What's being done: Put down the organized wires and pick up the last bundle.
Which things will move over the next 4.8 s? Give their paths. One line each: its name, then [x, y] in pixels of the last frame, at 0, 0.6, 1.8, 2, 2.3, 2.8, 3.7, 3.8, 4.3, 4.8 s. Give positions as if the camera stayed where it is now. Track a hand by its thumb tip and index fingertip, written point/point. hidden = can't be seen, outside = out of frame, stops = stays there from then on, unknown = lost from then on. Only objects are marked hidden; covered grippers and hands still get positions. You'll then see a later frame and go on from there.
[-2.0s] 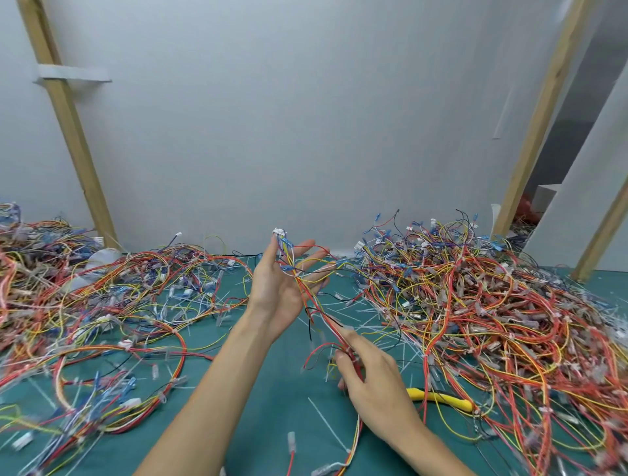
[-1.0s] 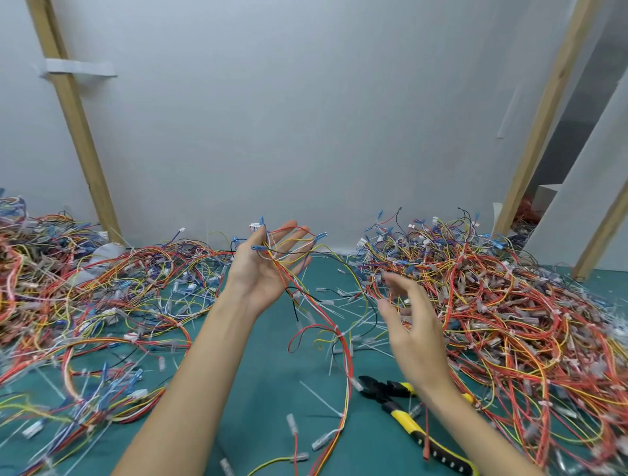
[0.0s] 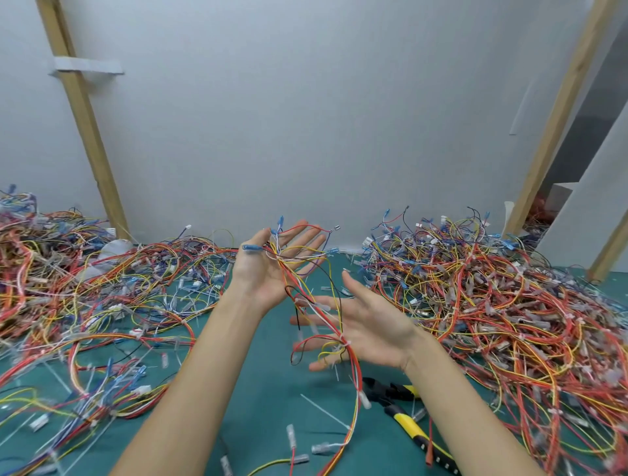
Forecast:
multicolored wire bundle: [342, 340] [337, 321] [389, 301] [389, 305] [388, 308] [386, 309] [352, 301] [351, 298] [342, 281] [345, 279]
left hand: [274, 231]/[308, 230] [260, 228]/[296, 246] [354, 293]/[390, 318] [354, 290]/[391, 319] [356, 299]/[389, 333] [361, 331]/[392, 335] [347, 308]/[377, 289] [348, 305]/[376, 283] [344, 260]/[356, 247] [303, 221]/[339, 238]
right hand: [330, 278]/[288, 310] [329, 247]/[272, 275] [391, 230]/[368, 223] [377, 233]/[360, 235] [379, 235]/[359, 229] [375, 236]/[356, 232] [366, 249]/[351, 250] [362, 250]/[347, 252] [353, 263]/[347, 255] [354, 262]/[344, 258]

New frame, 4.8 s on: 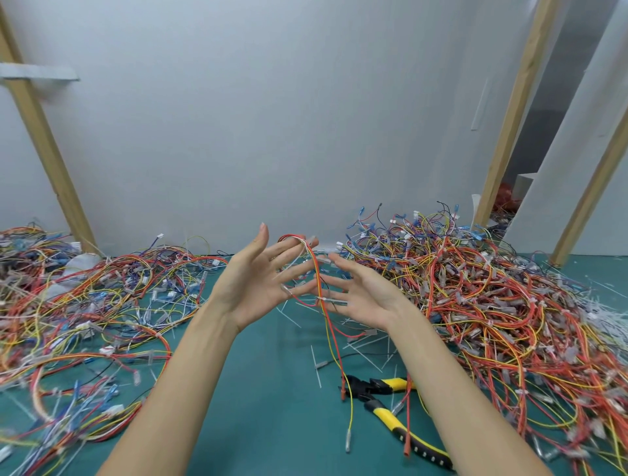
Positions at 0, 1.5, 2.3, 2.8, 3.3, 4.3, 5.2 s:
multicolored wire bundle: [319, 280] [354, 322] [333, 306] [329, 305] [332, 302] [294, 287] [311, 270]
left hand: [272, 225]/[310, 239] [343, 357]/[343, 343] [281, 241]/[302, 243] [295, 249]/[291, 239] [300, 238]/[294, 230] [269, 212]/[276, 195] [322, 269]/[315, 243]
right hand: [328, 262]/[319, 258] [335, 260]/[316, 258] [318, 286]/[302, 267] [310, 295]/[296, 281] [328, 288]/[317, 280] [292, 289]/[311, 297] [286, 329]/[290, 337]

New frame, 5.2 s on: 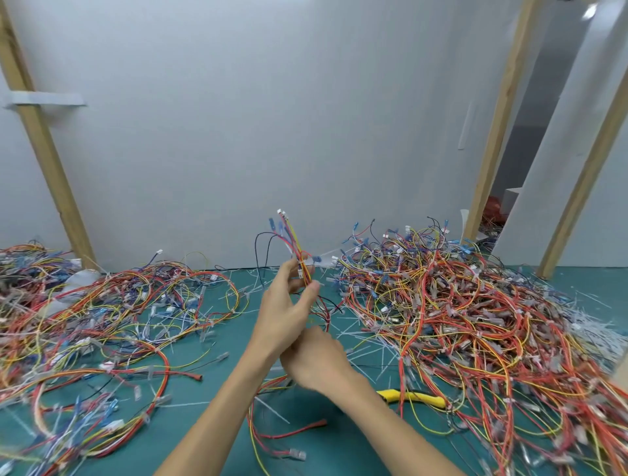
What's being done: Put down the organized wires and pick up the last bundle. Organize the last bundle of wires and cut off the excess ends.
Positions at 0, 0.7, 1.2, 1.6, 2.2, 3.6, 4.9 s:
multicolored wire bundle: [306, 285] [311, 352] [308, 384] [300, 376] [286, 342] [317, 346] [302, 354]
yellow and black cutting pliers: [391, 397] [384, 423] [397, 385] [395, 296] [368, 283] [383, 362] [379, 343]
left hand: [317, 284]/[310, 260] [296, 277]/[316, 290] [305, 322]/[304, 343] [296, 298]/[296, 331] [305, 314]/[281, 248] [306, 348]/[313, 331] [299, 352]/[288, 367]
right hand: [283, 343]/[286, 351] [370, 440]/[376, 379] [381, 364]/[408, 386] [377, 285]/[364, 280] [338, 268]/[341, 278] [348, 353]/[363, 358] [362, 345]/[361, 351]

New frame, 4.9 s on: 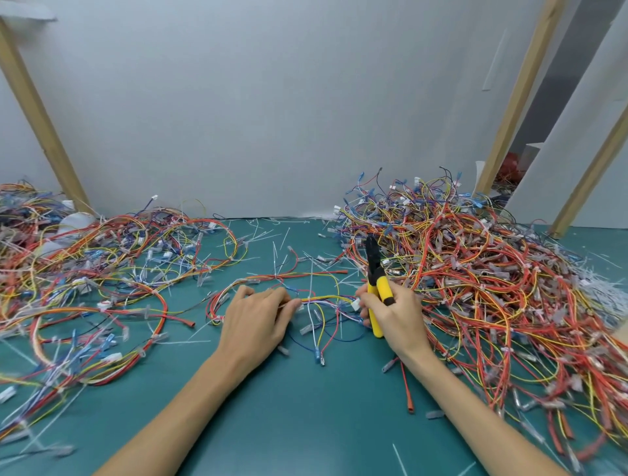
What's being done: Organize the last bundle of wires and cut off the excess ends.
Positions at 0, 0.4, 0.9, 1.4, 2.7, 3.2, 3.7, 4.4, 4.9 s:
multicolored wire bundle: [299, 299] [290, 304] [292, 305] [291, 303] [292, 303] [294, 306] [294, 308] [289, 312] [284, 302]
yellow and black cutting pliers: [379, 283] [373, 285] [362, 298] [362, 298] [358, 304] [350, 310] [347, 313] stops
left hand: [296, 298]/[285, 312] [298, 301]/[281, 315] [303, 302]/[281, 314] [304, 306]/[294, 307] [300, 303]/[288, 309] [305, 303]/[293, 306] [307, 303]/[293, 308] [308, 312]/[306, 308] [308, 314]/[299, 327]
right hand: [361, 292]/[360, 298] [357, 295]/[359, 303] [356, 309]/[370, 294] [363, 315]/[376, 297] [357, 319]/[368, 296] [346, 324]/[359, 300] [343, 329]/[364, 318] [344, 324]/[367, 323] [340, 327]/[356, 319]

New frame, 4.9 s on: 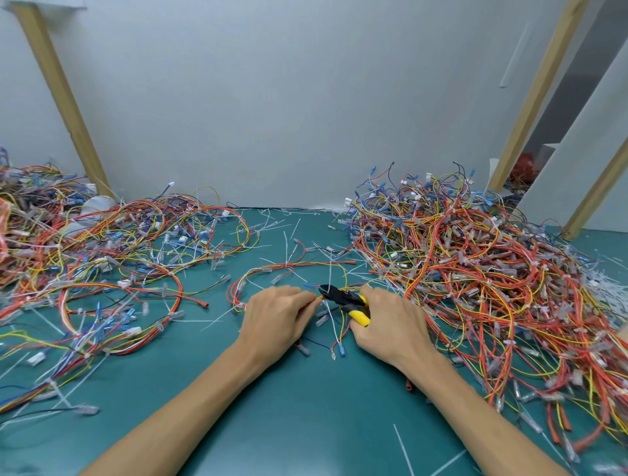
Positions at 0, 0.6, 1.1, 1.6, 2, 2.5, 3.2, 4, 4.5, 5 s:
left hand: [317, 299]/[308, 311] [320, 300]/[311, 309] [318, 299]/[311, 308] [320, 301]/[315, 306] [319, 300]/[314, 305] [318, 301]/[314, 306] [317, 296]/[316, 299] stops

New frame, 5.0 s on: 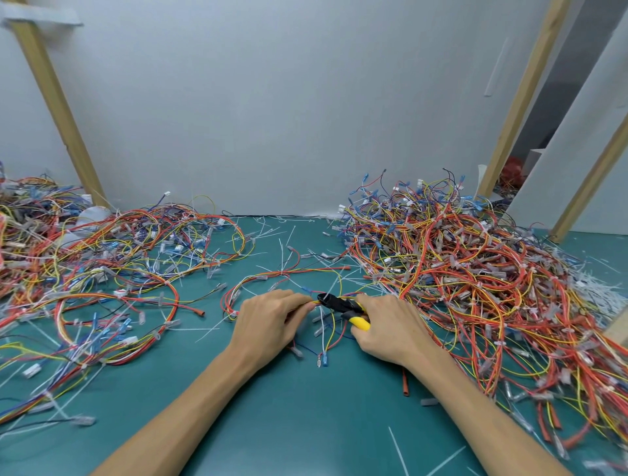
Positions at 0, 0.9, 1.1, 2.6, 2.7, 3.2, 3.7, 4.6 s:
yellow and black cutting pliers: [354, 313] [354, 312] [353, 311] [355, 297] [355, 297] [355, 297] [349, 300] [348, 306]
left hand: [312, 303]/[310, 306] [312, 303]/[311, 303] [311, 303]/[312, 303] [307, 296]/[307, 295] [307, 296]/[307, 294] [306, 296]/[306, 295] [307, 298]/[306, 300] [309, 298]/[308, 302]
right hand: [351, 321]/[359, 314] [350, 318]/[361, 312] [348, 319]/[361, 313] [357, 315]/[360, 285] [356, 315]/[359, 286] [360, 315]/[361, 287] [351, 317]/[355, 292] [344, 316]/[364, 311]

